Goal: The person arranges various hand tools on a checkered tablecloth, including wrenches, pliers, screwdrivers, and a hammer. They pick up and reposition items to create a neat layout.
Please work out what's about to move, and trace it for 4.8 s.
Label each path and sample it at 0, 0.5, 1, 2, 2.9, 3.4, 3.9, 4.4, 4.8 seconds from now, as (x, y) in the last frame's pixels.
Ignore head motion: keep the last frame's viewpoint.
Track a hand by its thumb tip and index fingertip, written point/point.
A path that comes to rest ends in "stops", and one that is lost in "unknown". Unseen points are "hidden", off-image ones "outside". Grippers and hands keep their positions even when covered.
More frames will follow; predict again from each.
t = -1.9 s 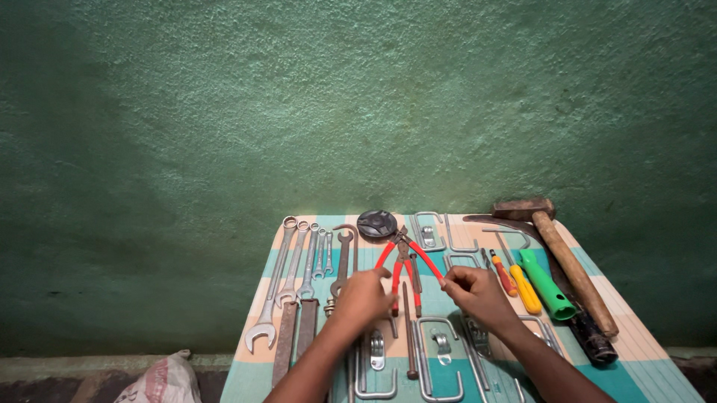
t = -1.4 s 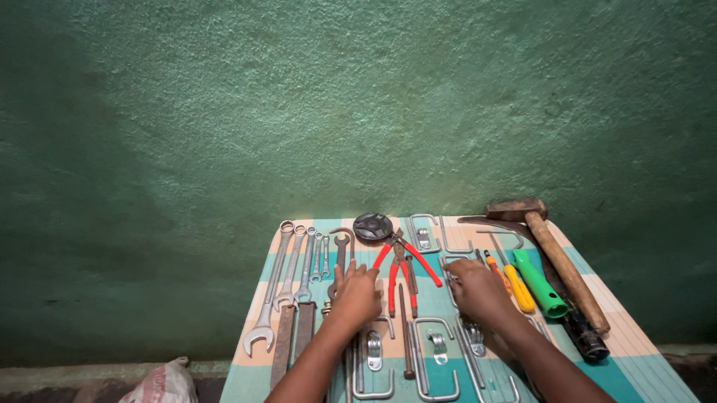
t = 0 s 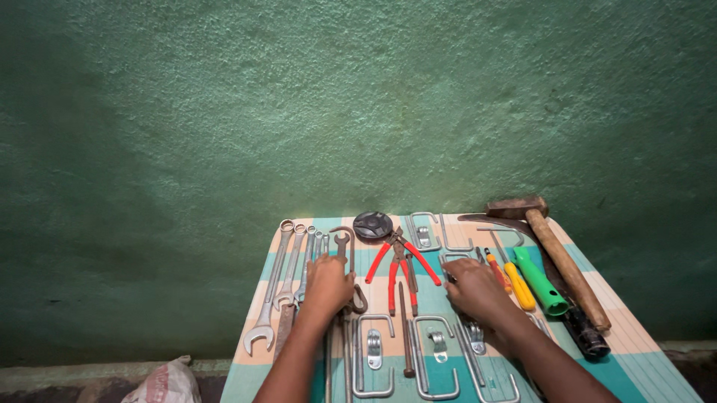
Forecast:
left hand: (353, 276)/(346, 262) (353, 294)/(349, 278) (355, 293)/(356, 284) (358, 294)/(361, 285) (356, 401)/(359, 324) (357, 402)/(362, 316) outside/(363, 319) outside/(367, 317) outside/(368, 324)

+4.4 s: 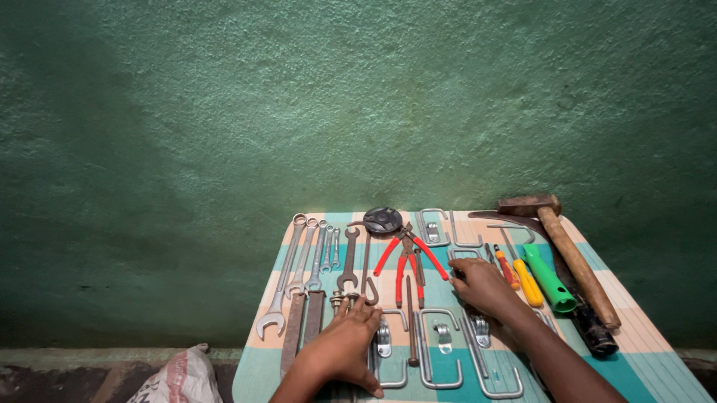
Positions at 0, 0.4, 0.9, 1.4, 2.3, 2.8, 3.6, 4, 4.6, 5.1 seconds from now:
left hand: (374, 398)/(377, 310) (369, 400)/(378, 317) (374, 401)/(368, 322) (382, 389)/(371, 318) (378, 343)/(372, 293) (328, 264)/(325, 252) (338, 300)/(340, 289) (351, 299)/(351, 290) (341, 293)/(336, 283) (341, 310)/(338, 291)

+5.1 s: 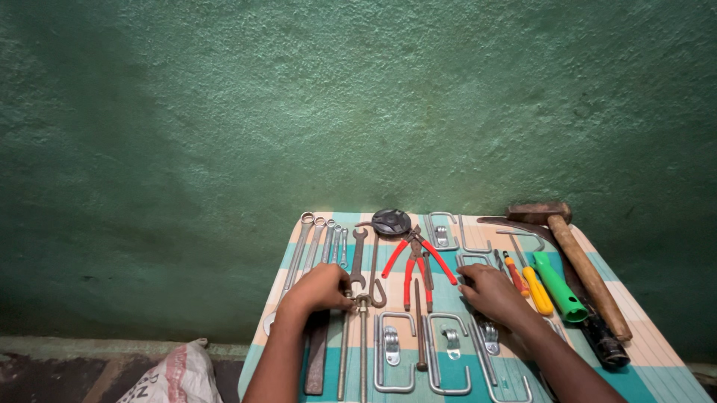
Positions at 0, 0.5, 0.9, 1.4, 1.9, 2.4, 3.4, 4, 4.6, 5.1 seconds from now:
left hand: (348, 310)/(346, 291) (314, 279)/(309, 271) (322, 298)/(316, 289) (325, 300)/(320, 289) (329, 301)/(325, 288) (328, 289)/(313, 283) (301, 264)/(298, 261) (306, 268)/(293, 267) (314, 307)/(300, 291) (325, 294)/(310, 285)
right hand: (462, 287)/(460, 270) (462, 288)/(460, 270) (462, 288)/(460, 270) (464, 289)/(461, 271) (462, 289)/(461, 271) (461, 289)/(460, 272) (460, 290)/(458, 273) (462, 290)/(461, 273) (462, 289)/(462, 273) (526, 245)/(521, 238)

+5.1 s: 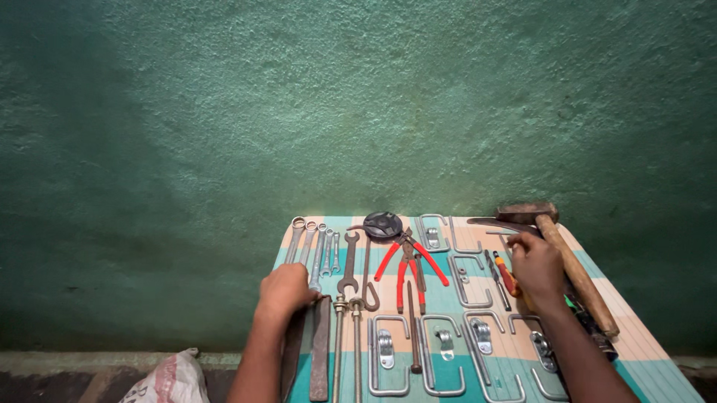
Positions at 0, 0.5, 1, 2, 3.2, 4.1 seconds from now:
left hand: (317, 297)/(302, 289) (331, 300)/(313, 287) (328, 296)/(317, 287) (337, 304)/(332, 287) (340, 308)/(343, 290) (356, 317)/(357, 293)
right hand: (516, 244)/(510, 237) (523, 245)/(524, 237) (508, 252)/(509, 242) (510, 254)/(512, 245) (507, 258)/(511, 249) (504, 259)/(511, 248)

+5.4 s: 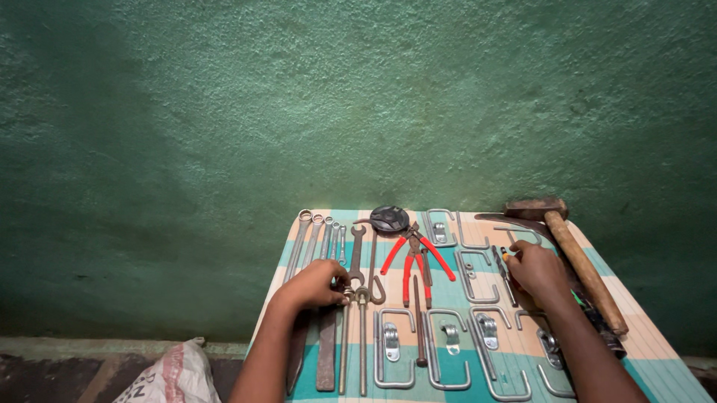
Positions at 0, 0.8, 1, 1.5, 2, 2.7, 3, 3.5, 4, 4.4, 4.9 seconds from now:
left hand: (344, 304)/(346, 284) (367, 324)/(374, 280) (367, 320)/(372, 276) (366, 313)/(363, 274) stops
right hand: (507, 258)/(513, 249) (570, 246)/(574, 238) (589, 267)/(600, 262) (584, 277)/(597, 267) (574, 283)/(602, 269) (547, 268)/(565, 266) (536, 271)/(550, 264) (541, 267)/(555, 258) (534, 270)/(537, 268) (552, 273)/(555, 263) (543, 257)/(554, 251)

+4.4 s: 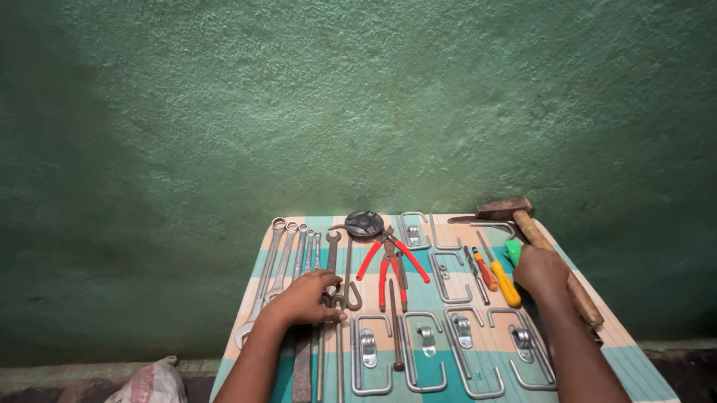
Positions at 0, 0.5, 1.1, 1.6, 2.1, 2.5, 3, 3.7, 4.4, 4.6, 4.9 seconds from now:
yellow-handled screwdriver: (501, 276) (501, 276) (502, 276) (501, 275) (502, 273) (503, 259) (467, 270) (436, 279) (436, 279) (434, 277) (443, 284)
dark drill bit: (476, 275) (476, 275) (476, 275) (476, 275) (476, 275) (476, 275) hidden hidden hidden (489, 269) (500, 261)
right hand: (523, 269)/(525, 259) (513, 254)/(524, 248) (492, 268)/(505, 264) (487, 255)/(501, 249) (497, 273)/(509, 264) (498, 263)/(514, 256) (467, 268)/(478, 267) (479, 273)/(480, 273) (479, 271)/(481, 271) (488, 270)/(494, 280) (502, 265)/(513, 263)

